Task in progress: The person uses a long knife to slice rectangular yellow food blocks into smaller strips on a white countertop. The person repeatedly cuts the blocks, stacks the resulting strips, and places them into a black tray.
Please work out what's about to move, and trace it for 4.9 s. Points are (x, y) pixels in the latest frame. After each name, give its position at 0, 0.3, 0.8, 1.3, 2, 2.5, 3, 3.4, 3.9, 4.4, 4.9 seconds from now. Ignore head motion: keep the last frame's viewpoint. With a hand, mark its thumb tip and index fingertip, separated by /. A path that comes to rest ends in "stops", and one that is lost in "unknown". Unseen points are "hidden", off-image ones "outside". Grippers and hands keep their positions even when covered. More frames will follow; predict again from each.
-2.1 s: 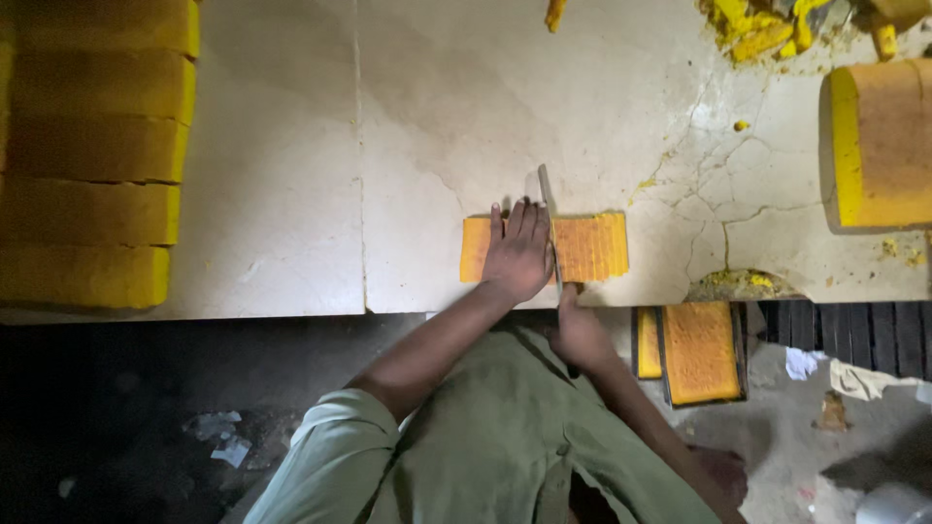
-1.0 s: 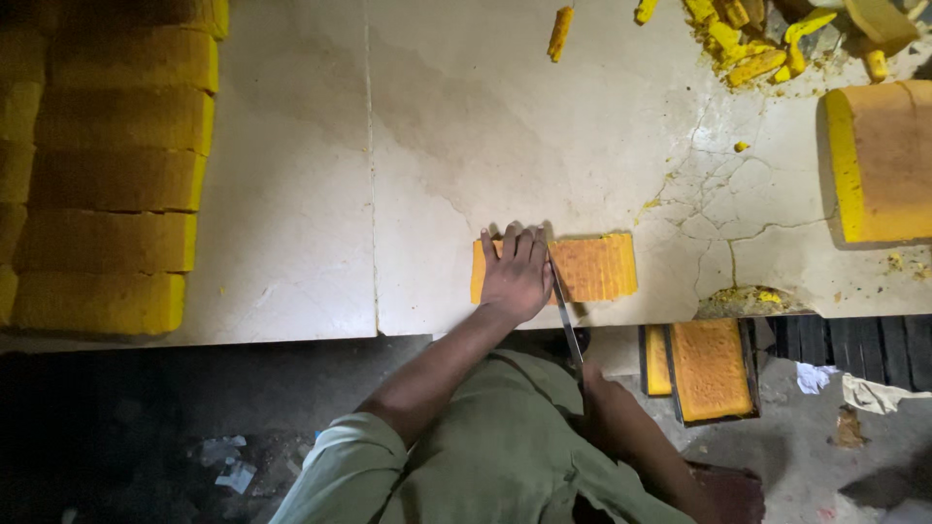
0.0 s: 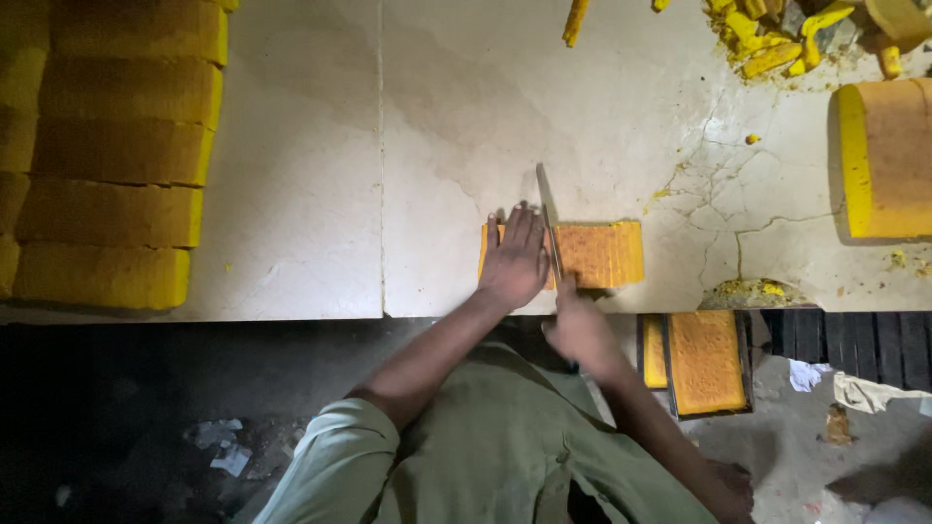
long knife: (553, 245) (552, 263) (552, 237) (554, 313) (557, 303) (538, 223) (538, 261) (540, 300) (529, 226) (531, 269) (541, 314)
left hand: (545, 253)/(537, 211) (539, 256)/(533, 213) (541, 248)/(535, 206) (540, 252)/(535, 213) (538, 254)/(531, 214) (534, 254)/(527, 212) (529, 252)/(523, 212) (527, 255)/(520, 214) stops
right hand: (547, 323)/(565, 284) (549, 354)/(569, 293) (545, 315)/(568, 266) (559, 388)/(564, 340) (554, 402)/(567, 347) (536, 306)/(552, 265) (533, 327)/(549, 293) (530, 343)/(536, 316) (526, 307)/(538, 275) (526, 353)/(544, 311) (532, 389)/(546, 337)

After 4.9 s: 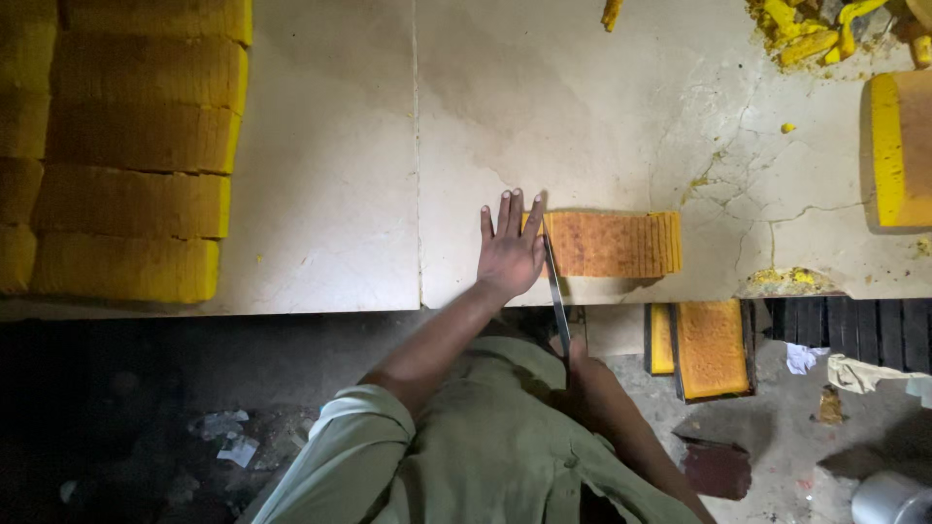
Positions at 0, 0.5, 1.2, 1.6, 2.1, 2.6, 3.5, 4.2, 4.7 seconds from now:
long knife: (556, 298) (544, 207) (547, 214) (540, 217) (533, 257) (610, 254) (651, 184) outside (630, 82)
yellow cake block with brown top: (601, 243) (601, 243) (601, 243) (601, 243) (601, 243) (601, 243) (627, 238) outside outside
brown crust strip: hidden hidden hidden hidden hidden (505, 227) (723, 32) stops
left hand: (541, 239)/(538, 196) (535, 239)/(533, 198) (533, 239)/(526, 198) (532, 242)/(529, 201) (525, 240)/(519, 201) (530, 243)/(510, 214) (608, 284)/(575, 225) outside (451, 122)/(438, 88)
right hand: (547, 372)/(561, 320) (532, 294)/(558, 247) (534, 292)/(557, 252) (534, 311)/(558, 264) (519, 335)/(545, 295) (609, 335)/(620, 319) (677, 251)/(679, 238) outside (674, 126)/(676, 120)

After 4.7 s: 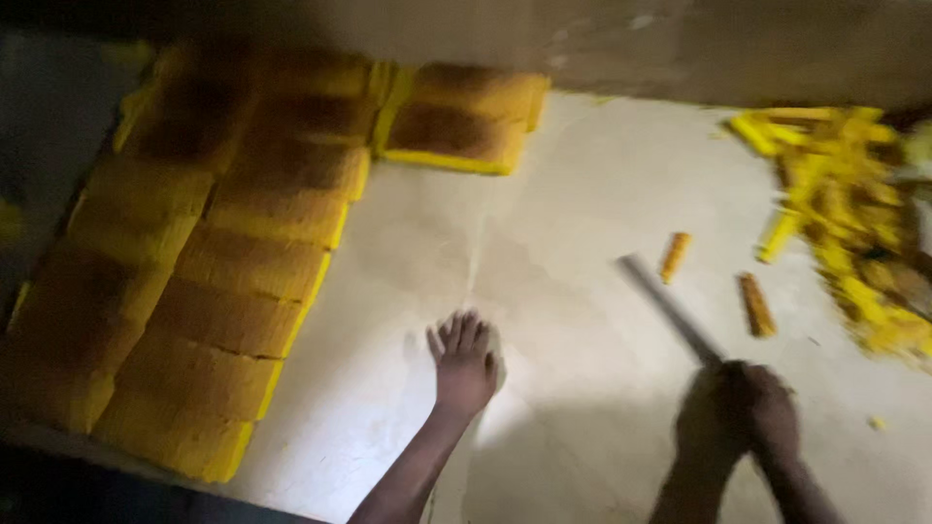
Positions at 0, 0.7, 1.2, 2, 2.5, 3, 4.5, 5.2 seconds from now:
long knife: (684, 323) outside outside (890, 421) (759, 502) (711, 509) outside (710, 470)
yellow cake block with brown top: outside outside outside (868, 476) (695, 481) (645, 497) stops
left hand: (490, 359)/(482, 325) outside/(740, 508) (889, 402)/(903, 368) (733, 394)/(718, 349) (706, 508)/(725, 437) outside/(706, 452) (634, 417)/(623, 393) (705, 496)/(695, 444)
right hand: (735, 384)/(738, 372) outside outside (891, 520)/(886, 501) outside outside outside outside

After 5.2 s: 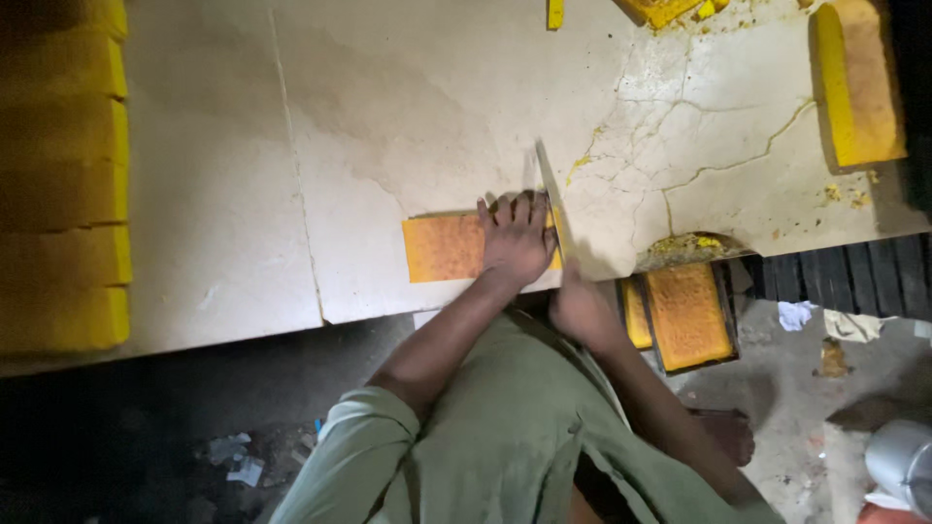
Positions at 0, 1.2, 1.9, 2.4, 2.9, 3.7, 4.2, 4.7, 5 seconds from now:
long knife: (556, 215) (544, 202) (539, 204) (542, 249) (548, 276) (537, 260) (546, 278) (520, 202) (538, 284)
left hand: (551, 236)/(538, 195) (537, 230)/(526, 188) (534, 233)/(522, 190) (533, 235)/(519, 196) (529, 236)/(517, 196) (525, 237)/(511, 198) stops
right hand: (563, 298)/(575, 267) (545, 288)/(563, 252) (539, 281)/(552, 252) (549, 316)/(555, 294) (542, 373)/(563, 324) (554, 343)/(562, 299) (547, 357)/(562, 307) (523, 286)/(539, 239) (527, 374)/(548, 321)

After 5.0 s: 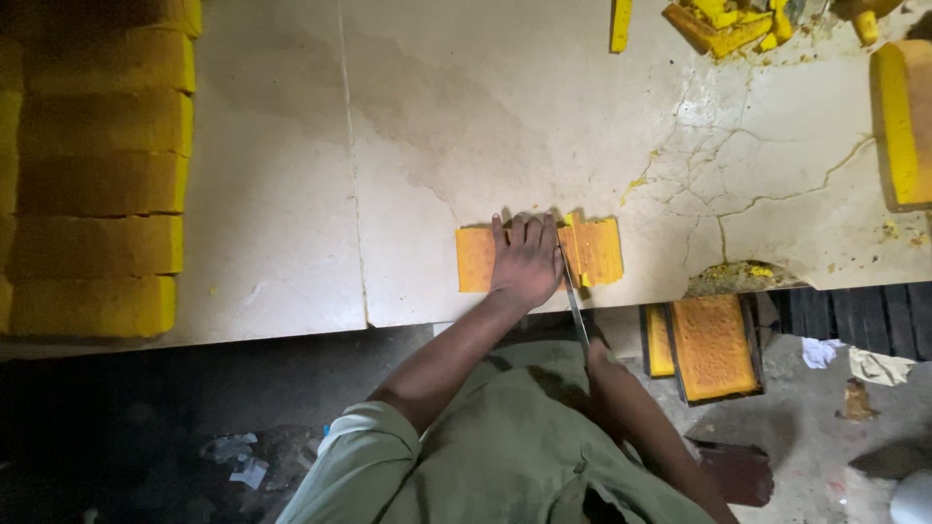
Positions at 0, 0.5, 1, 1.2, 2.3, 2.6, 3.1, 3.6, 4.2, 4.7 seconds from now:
long knife: (574, 303) (565, 243) (561, 234) (563, 263) (555, 239) (559, 289) (542, 224) (550, 254) (547, 272) (546, 266)
left hand: (559, 254)/(547, 214) (556, 256)/(545, 215) (553, 254)/(542, 212) (551, 257)/(541, 214) (546, 257)/(534, 214) (542, 258)/(531, 218) (540, 259)/(528, 215) stops
right hand: (558, 394)/(581, 341) (565, 335)/(580, 287) (553, 313)/(576, 261) (565, 336)/(574, 299) (547, 321)/(565, 282) (551, 370)/(565, 311) (544, 306)/(543, 265) (550, 335)/(567, 304) (548, 352)/(564, 318) (541, 352)/(564, 298)

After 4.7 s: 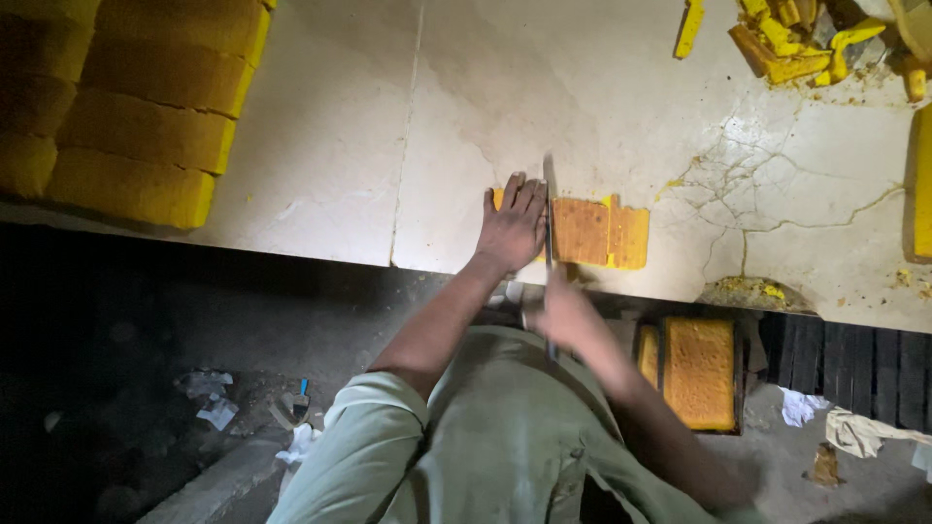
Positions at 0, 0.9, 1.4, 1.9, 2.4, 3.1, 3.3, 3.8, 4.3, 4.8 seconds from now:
long knife: (550, 240) (549, 285) (539, 203) (536, 233) (533, 284) (531, 282) (530, 234) (529, 289) (520, 227) (523, 221)
left hand: (541, 226)/(540, 187) (533, 238)/(531, 195) (531, 234)/(527, 194) (523, 231)/(522, 191) (523, 231)/(518, 193) (521, 229)/(516, 186) (516, 231)/(515, 190) (518, 234)/(515, 193) (511, 233)/(512, 196) (509, 228)/(507, 188)
right hand: (532, 321)/(562, 275) (545, 378)/(559, 324) (534, 287)/(546, 253) (529, 312)/(544, 279) (520, 364)/(536, 324) (505, 353)/(523, 308) (514, 313)/(534, 273) (515, 372)/(528, 325) (495, 310)/(518, 268) (511, 294)/(538, 257)

